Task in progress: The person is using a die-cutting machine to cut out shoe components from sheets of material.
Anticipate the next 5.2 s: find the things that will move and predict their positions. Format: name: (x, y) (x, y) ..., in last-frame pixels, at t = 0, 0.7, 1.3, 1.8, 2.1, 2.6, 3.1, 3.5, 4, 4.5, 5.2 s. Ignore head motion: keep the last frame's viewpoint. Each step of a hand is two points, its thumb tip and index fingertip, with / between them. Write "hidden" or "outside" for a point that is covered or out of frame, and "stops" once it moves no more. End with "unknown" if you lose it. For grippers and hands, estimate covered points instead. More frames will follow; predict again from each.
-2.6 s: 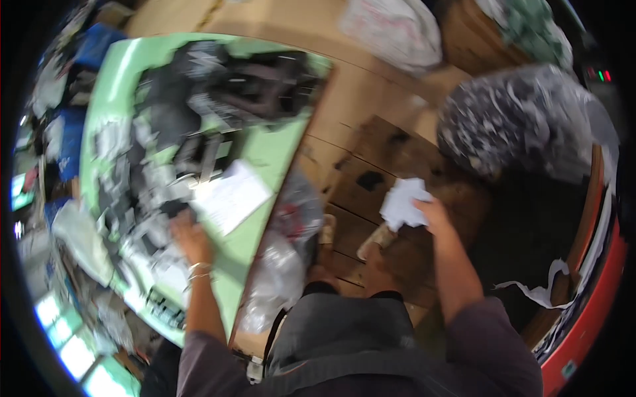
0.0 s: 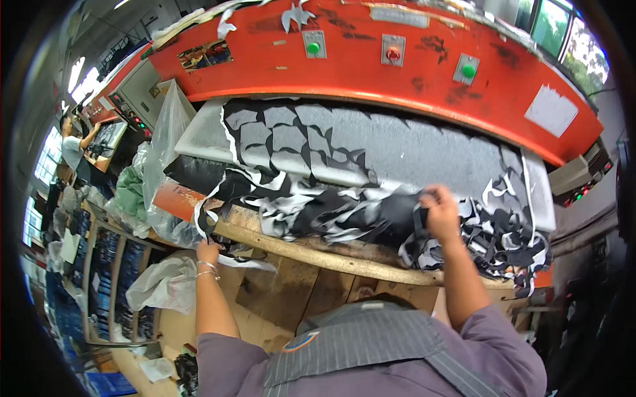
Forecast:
metal cutting die: (421, 218) hidden hidden hidden hidden hidden (471, 230) (471, 230) (462, 215) (450, 196) (288, 142)
black sheet with white backing: (298, 103) (298, 103) (353, 107) (345, 109) (360, 121) (386, 138) (404, 141) (410, 148) (388, 151) (329, 134) (329, 134)
tangle of black and white offcuts: (328, 208) (330, 226) (331, 236) (331, 236) (331, 236) (331, 236) (331, 236) (380, 237) (339, 241) stops
left hand: (218, 246)/(212, 242) (286, 224)/(288, 205) (291, 121)/(288, 116) (292, 124)/(284, 122) (271, 137)/(266, 138) (226, 145)/(223, 141) (297, 137)/(294, 122) (326, 145)/(322, 125) (217, 183)/(205, 189) (277, 152)/(278, 138) (244, 142)/(243, 129)
right hand: (422, 196)/(423, 192) (374, 223)/(374, 200) (422, 124)/(433, 125) (442, 130)/(449, 136) (434, 145)/(437, 153) (407, 165)/(412, 177) (493, 189)/(509, 192) (516, 226)/(521, 217) (489, 238)/(492, 236) (468, 185)/(476, 190) (298, 131)/(306, 135)

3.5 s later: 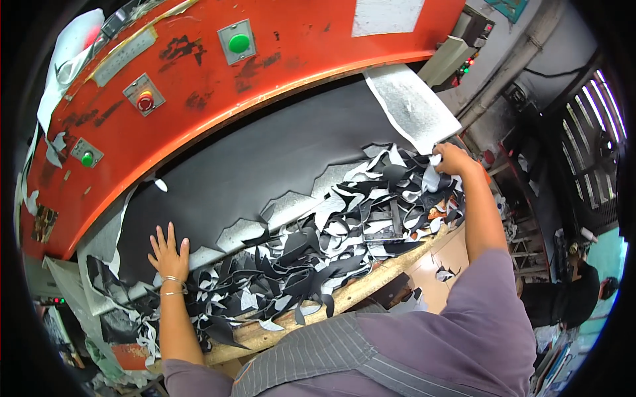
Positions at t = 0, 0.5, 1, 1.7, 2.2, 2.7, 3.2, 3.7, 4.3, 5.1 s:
metal cutting die: (383, 220) (360, 228) (328, 238) (160, 260) (153, 264) (151, 269) (146, 278) hidden hidden (141, 271)
black sheet with white backing: (263, 169) (239, 202) (179, 257) stops
sliding press table with cutting board and wooden handle: (288, 228) (288, 228) (288, 228) (288, 228) (288, 228) (288, 228) (288, 228) (288, 228) (224, 277) (240, 262)
tangle of black and white offcuts: (303, 263) (273, 293) stops
left hand: (185, 242)/(169, 225) (152, 333)/(151, 340) (160, 282)/(150, 267) (135, 287)/(125, 277) (144, 274)/(131, 258) (143, 274)/(134, 259) (131, 287)/(127, 278) (121, 274)/(132, 280) (195, 360)/(196, 362) (156, 306)/(141, 289)
right hand: (437, 168)/(438, 153) (412, 213)/(413, 208) (342, 215)/(356, 215) (156, 250)/(164, 246) (172, 285)/(160, 258) (171, 289)/(159, 271) (175, 294)/(156, 260) (358, 90)/(412, 73) (240, 370)/(226, 360) (153, 283)/(150, 268)

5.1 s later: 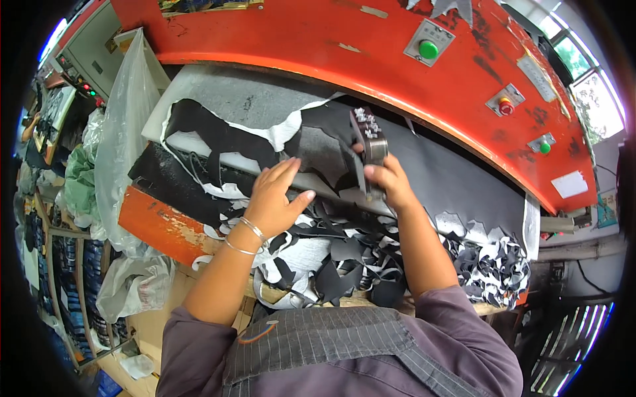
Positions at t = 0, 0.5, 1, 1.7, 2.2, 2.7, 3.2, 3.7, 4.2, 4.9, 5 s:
metal cutting die: (368, 149) (369, 179) (376, 163) (372, 161) (373, 166) (372, 168) (371, 170) (369, 172) (371, 190) (406, 171) (419, 175)
sliding press table with cutting board and wooden handle: (343, 213) (343, 213) (343, 213) (343, 213) (343, 213) (343, 213) (359, 220) (377, 215) stops
black and white cut shoe piece: hidden (286, 231) (293, 198) stops
black and white cut shoe piece: hidden hidden hidden hidden hidden hidden hidden hidden hidden (328, 187) (313, 189)
left hand: (306, 194)/(296, 160) (289, 203)/(269, 174) (338, 194)/(342, 162) (334, 186)/(339, 158) (333, 180)/(331, 147) (452, 200)/(433, 204) (360, 306)/(352, 305) (347, 220)/(345, 200) (357, 218)/(357, 157) (312, 189)/(316, 177) (295, 201)/(304, 181)
right hand: (367, 172)/(355, 153) (370, 211)/(374, 188) (381, 198)/(403, 162) (382, 197)/(400, 163) (407, 200)/(441, 163) (564, 207)/(573, 205) (373, 320)/(381, 306) (365, 206)/(378, 166) (362, 229)/(365, 198) (405, 193)/(407, 164) (417, 199)/(426, 167)

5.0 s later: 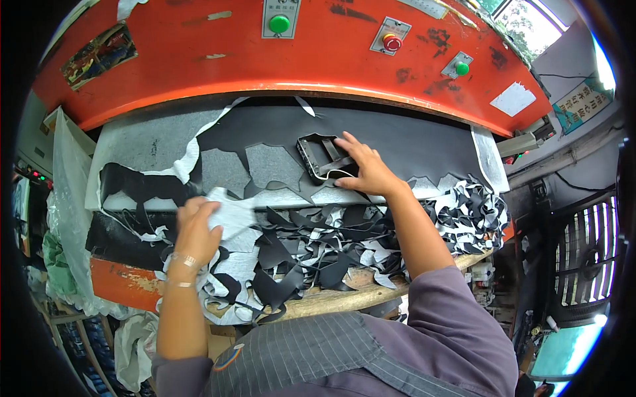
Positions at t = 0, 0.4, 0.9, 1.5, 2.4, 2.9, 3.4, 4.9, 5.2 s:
metal cutting die: (326, 158) (324, 160) (323, 158) (345, 185) (334, 173) (329, 169) (349, 217) (374, 163) (374, 163)
black and white cut shoe piece: (231, 211) (198, 216) stops
black and white cut shoe piece: hidden hidden hidden hidden hidden hidden (316, 235) (318, 261) (318, 261)
left hand: (214, 229)/(215, 208) (295, 193)/(290, 163) (297, 195)/(291, 164) (275, 147)/(275, 151) (351, 320)/(350, 304) (327, 231)/(319, 204) (321, 235)/(310, 230) (332, 168)/(328, 153) (301, 99)/(289, 118)
right hand: (341, 183)/(338, 147) (348, 188)/(353, 150) (347, 190)/(351, 152) (511, 140)/(517, 125) (373, 313)/(368, 295) (336, 191)/(327, 161) (353, 253)/(340, 228) (437, 152)/(453, 129) (510, 109)/(530, 105)

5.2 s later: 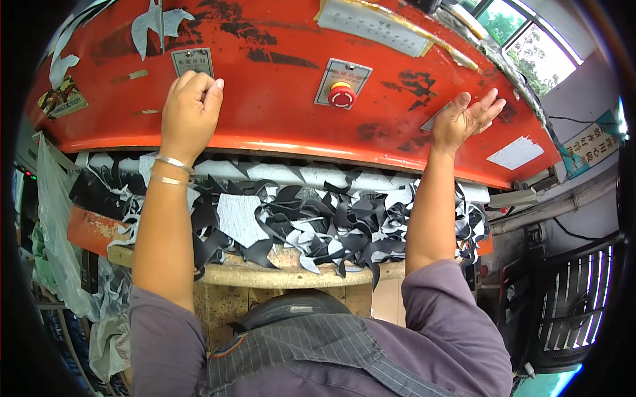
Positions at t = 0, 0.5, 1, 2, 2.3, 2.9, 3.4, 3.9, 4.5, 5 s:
metal cutting die: (318, 149) (318, 149) (318, 149) (239, 141) (212, 118) (218, 115) (217, 114) hidden hidden (207, 113)
sliding press table with cutting board and wooden handle: (298, 203) (292, 194) (266, 210) (266, 210) (266, 210) (266, 210) (266, 210) (266, 210) (254, 207) (230, 179)
left hand: (213, 80)/(207, 94) (279, 294)/(277, 277) (295, 241)/(286, 234) (209, 210)/(198, 189) (173, 162)/(168, 145) (200, 151)/(194, 127) (197, 150)/(190, 124) (242, 55)/(230, 66) (233, 283)/(228, 283) (202, 225)/(203, 223)
right hand: (466, 98)/(494, 97) (302, 294)/(301, 278) (316, 219)/(316, 191) (243, 166)/(244, 148) (219, 136)/(218, 119) (236, 137)/(241, 104) (229, 136)/(241, 99) (472, 71)/(489, 83) (263, 300)/(259, 283) (233, 200)/(238, 179)

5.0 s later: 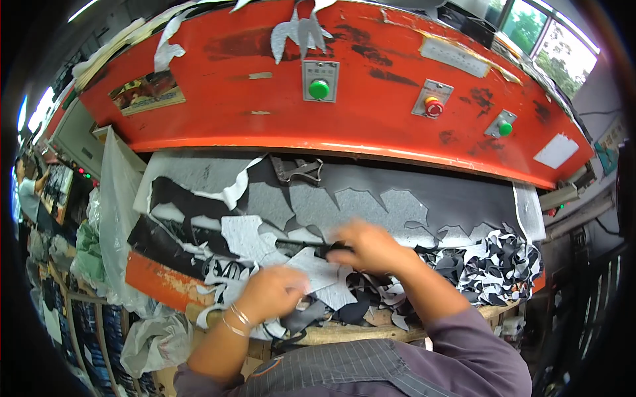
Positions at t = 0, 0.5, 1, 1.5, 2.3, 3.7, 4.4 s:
metal cutting die: (296, 170) (283, 162) (297, 184) (335, 163) (346, 169) (343, 168) (342, 163)
black and white cut shoe piece: hidden hidden (256, 196) (255, 211) (259, 208) stops
left hand: (305, 289)/(304, 285) (276, 202)/(271, 177) (243, 190)/(241, 190) (246, 203)/(246, 198) (242, 186)/(230, 169) (314, 188)/(309, 164) (315, 189)/(312, 166)
right hand: (333, 262)/(334, 238) (288, 189)/(290, 166) (300, 208)/(303, 191) (341, 182)/(341, 165) (363, 194)/(367, 166) (369, 197)/(377, 161) (366, 190)/(369, 159)

